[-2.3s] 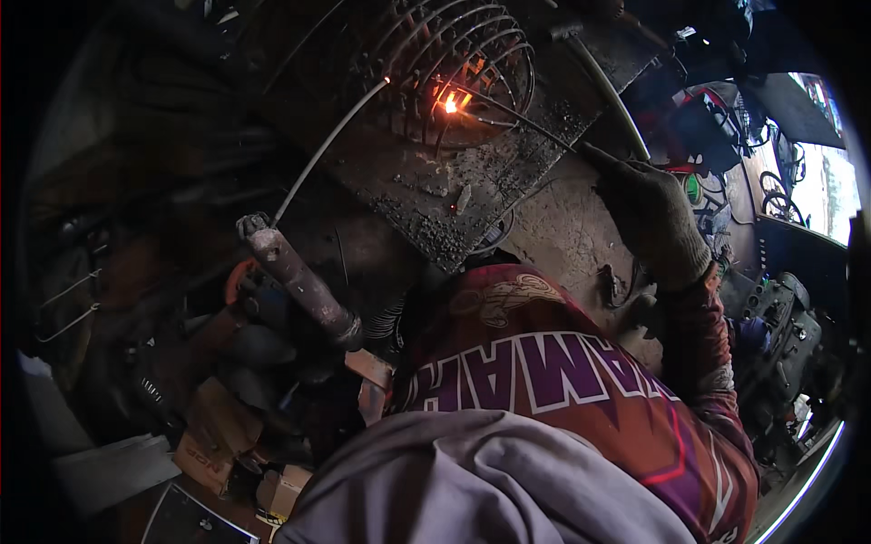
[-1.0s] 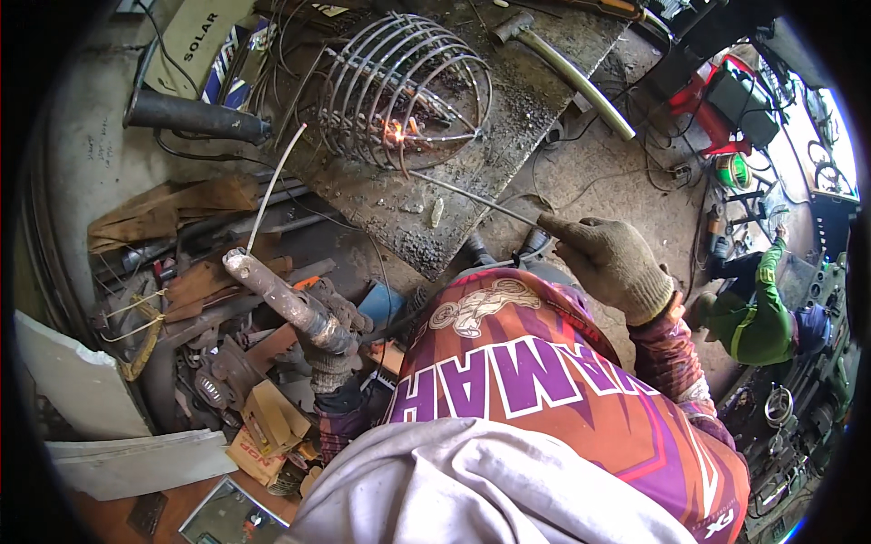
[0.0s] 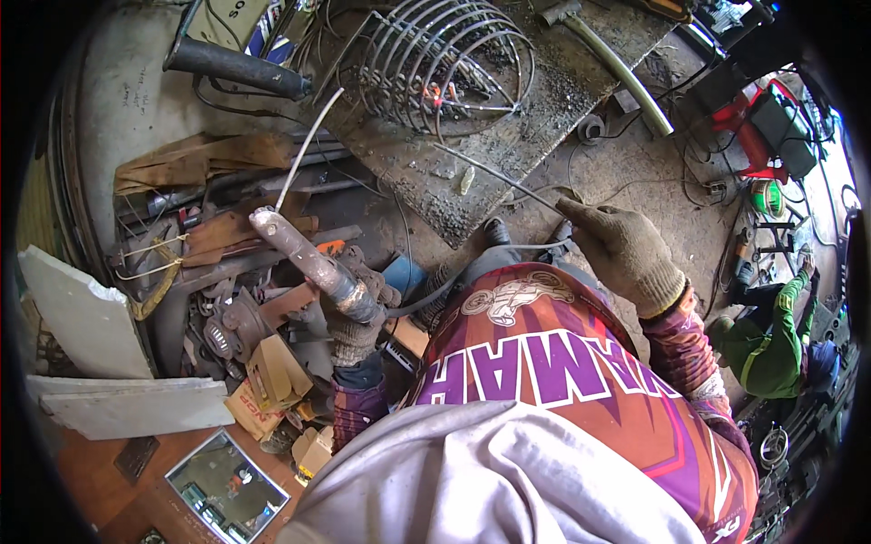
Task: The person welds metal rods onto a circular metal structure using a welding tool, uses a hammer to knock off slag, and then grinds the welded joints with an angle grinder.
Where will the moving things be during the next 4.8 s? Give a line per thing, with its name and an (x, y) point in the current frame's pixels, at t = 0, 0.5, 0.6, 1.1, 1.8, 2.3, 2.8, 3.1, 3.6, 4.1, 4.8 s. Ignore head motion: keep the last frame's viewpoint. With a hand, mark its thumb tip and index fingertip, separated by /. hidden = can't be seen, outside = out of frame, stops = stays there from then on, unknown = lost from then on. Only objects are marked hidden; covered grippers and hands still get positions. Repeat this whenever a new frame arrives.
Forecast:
welding electrode holder with electrode: (313, 262) (328, 226) (329, 226) (328, 218) (325, 218) (330, 224) (326, 231) (325, 233) (322, 230) (324, 216) (329, 234)
thin metal rod: (501, 177) (467, 179) (457, 173) (410, 168) (434, 159) (455, 150) (469, 144) (464, 143) (450, 145) (575, 167) (524, 34)
left hand: (343, 275)/(358, 271) (346, 252)/(355, 246) (337, 249)/(355, 243) (351, 252)/(356, 231) (348, 245)/(351, 231) (359, 255)/(358, 239) (340, 253)/(354, 248) (334, 254)/(348, 248) (348, 259)/(353, 244) (351, 246)/(347, 225) (364, 263)/(355, 246)
right hand: (581, 235)/(563, 203) (540, 264)/(534, 222) (533, 268)/(525, 219) (493, 257)/(493, 206) (538, 231)/(525, 184) (566, 216)/(540, 172) (582, 198)/(548, 157) (581, 199)/(549, 158) (574, 207)/(540, 162) (626, 253)/(621, 223) (552, 90)/(565, 75)

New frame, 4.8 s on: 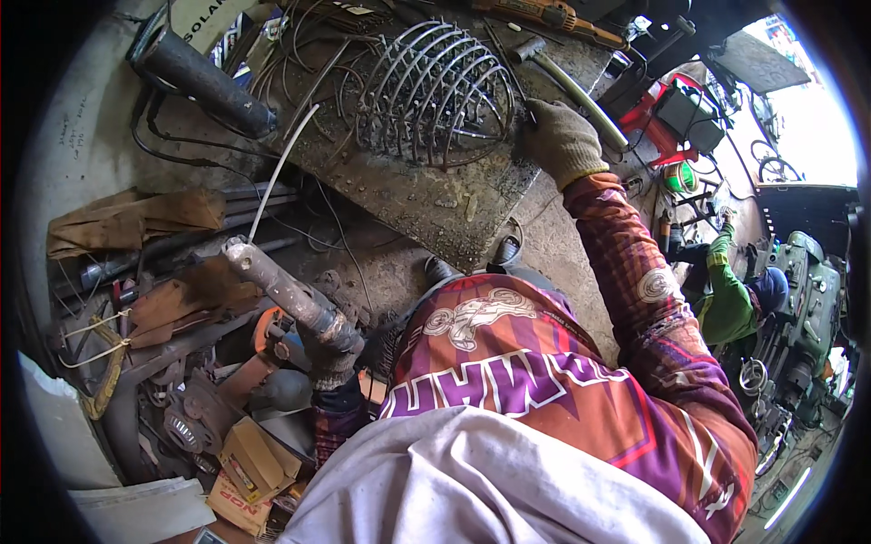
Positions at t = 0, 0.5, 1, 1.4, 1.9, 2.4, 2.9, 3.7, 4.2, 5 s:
welding electrode holder with electrode: (288, 292) (301, 328) (352, 328) (332, 328) (290, 302) (268, 280) (267, 270) stops
thin metal rod: (508, 71) (528, 101) stops
hammer with metal pipe handle: (574, 91) (563, 78) (565, 79) (573, 79) (491, 221) (437, 240) (448, 227) (441, 237) (435, 240) (433, 246)
left hand: (333, 318)/(317, 302) (366, 324)/(358, 310) (415, 320)/(399, 313) (361, 321)/(385, 316) (329, 318)/(323, 306) (298, 309)/(307, 299) (282, 305)/(289, 297) (279, 266)/(301, 265) (276, 276)/(307, 273) (282, 272)/(312, 265)
right hand: (524, 121)/(531, 107) (560, 92)/(568, 84) (546, 97)/(555, 88) (560, 97)/(558, 90) (498, 249)/(489, 215) (446, 255)/(444, 224) (450, 249)/(451, 220) (438, 258)/(440, 227) (439, 256)/(438, 221) (440, 266)/(440, 230)

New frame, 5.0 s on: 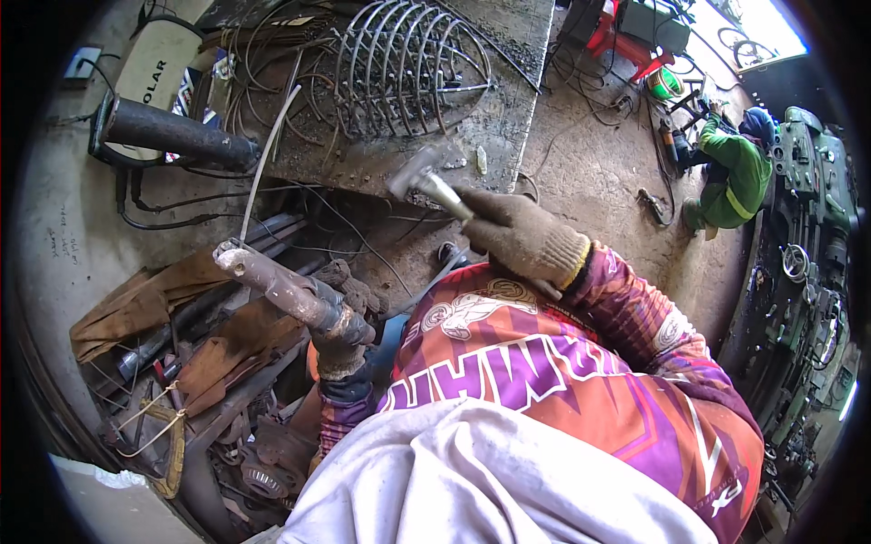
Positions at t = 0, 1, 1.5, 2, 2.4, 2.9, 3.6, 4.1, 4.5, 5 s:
welding electrode holder with electrode: (291, 291) (291, 300) (294, 298) (296, 304) (296, 303) (301, 305) (347, 302) (581, 15) outside hidden
hammer with metal pipe handle: (456, 207) (452, 209) (472, 189) (472, 191) (473, 187) (486, 189) (529, 24) (526, 17) stops
left hand: (313, 290)/(340, 273) (313, 291)/(344, 272) (311, 292)/(343, 271) (310, 295)/(346, 271) (313, 288)/(347, 291) (319, 299)/(340, 295) (382, 305)/(396, 287) (571, 127)/(538, 102) (662, 34)/outside (661, 93)/(653, 59)
right hand: (468, 228)/(456, 195) (462, 226)/(447, 191) (478, 208)/(468, 179) (479, 209)/(467, 181) (481, 209)/(470, 179) (496, 209)/(482, 181) (536, 34)/(527, 29) (587, 52)/(570, 17) (682, 51)/(669, 36) outside

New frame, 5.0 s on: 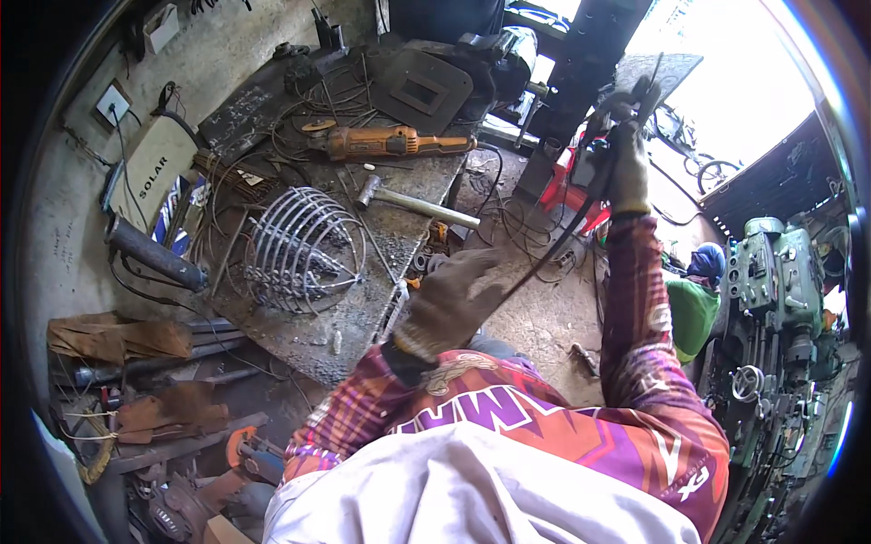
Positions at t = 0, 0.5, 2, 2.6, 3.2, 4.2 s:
welding electrode holder with electrode: (629, 109) (576, 52) (546, 65) stops
thin metal rod: (377, 249) (377, 249) (377, 249) (370, 204) (376, 202) hidden
hammer with metal pipe handle: (416, 205) (416, 205) (395, 270) (332, 363) (321, 351) (328, 348)
left hand: (503, 288)/(503, 252) (466, 283)/(454, 272) (470, 279)/(452, 282) (383, 363)/(381, 371) (375, 355)/(367, 380) (583, 142)/(568, 119)
right hand: (635, 122)/(612, 126) (592, 53)/(568, 57) (473, 217)/(450, 203) (391, 268)/(387, 254) (432, 231)/(419, 207) (422, 140)/(420, 126)

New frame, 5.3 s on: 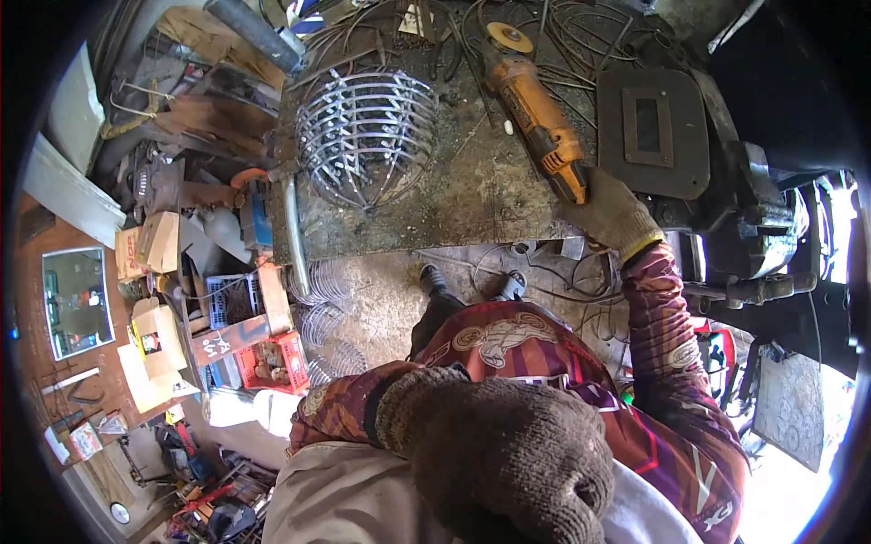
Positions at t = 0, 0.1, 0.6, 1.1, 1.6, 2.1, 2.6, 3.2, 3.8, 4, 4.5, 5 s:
orange angle grinder: (540, 122) (541, 121) (535, 123) (534, 189) (541, 236) (541, 253) (534, 256) (530, 255) (526, 254) stops
left hand: outside outside (512, 254)/(521, 235) (556, 213)/(551, 197) (555, 273)/(565, 242) (542, 283)/(553, 261) (520, 280)/(539, 255) (527, 286)/(538, 249) (519, 278)/(535, 246) (517, 280)/(537, 247) (522, 280)/(542, 253) (513, 277)/(531, 250)
right hand: (568, 208)/(584, 178) (566, 213)/(578, 191) (543, 209)/(534, 207) (582, 319)/(607, 271) (548, 348)/(562, 296) (552, 359)/(565, 315) (548, 360)/(564, 319) (546, 357)/(557, 314) (545, 359)/(563, 315) (546, 359)/(564, 314) (544, 350)/(561, 305) (538, 345)/(552, 298)

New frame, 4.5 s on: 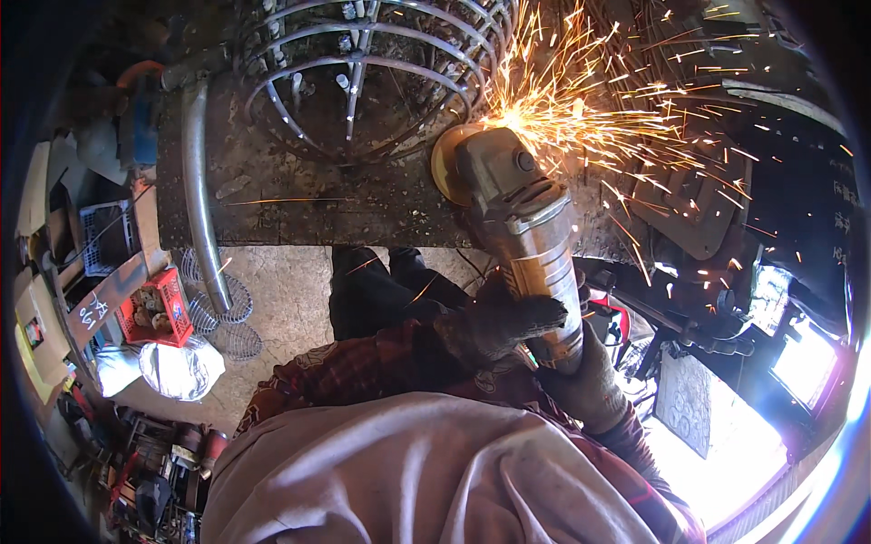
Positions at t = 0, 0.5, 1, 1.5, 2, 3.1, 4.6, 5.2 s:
hammer with metal pipe handle: (196, 186) (196, 186) (196, 186) (196, 186) (196, 186) (145, 168) (370, 169) (370, 169)
orange angle grinder: (528, 249) (525, 247) (529, 246) (531, 258) (523, 283) (507, 370) (366, 372) (306, 345)
left hand: (557, 314)/(566, 272) (552, 311)/(556, 266) (549, 308)/(562, 276) (560, 322)/(568, 278) (544, 378)/(555, 306) (161, 241)/(161, 188) (251, 192)/(274, 157) outside
right hand: (534, 366)/(554, 317) (531, 362)/(549, 310) (528, 364)/(553, 314) (535, 367)/(558, 319) (498, 403)/(525, 352) (420, 451)/(437, 409) (247, 439)/(281, 410) (218, 425)/(251, 397)

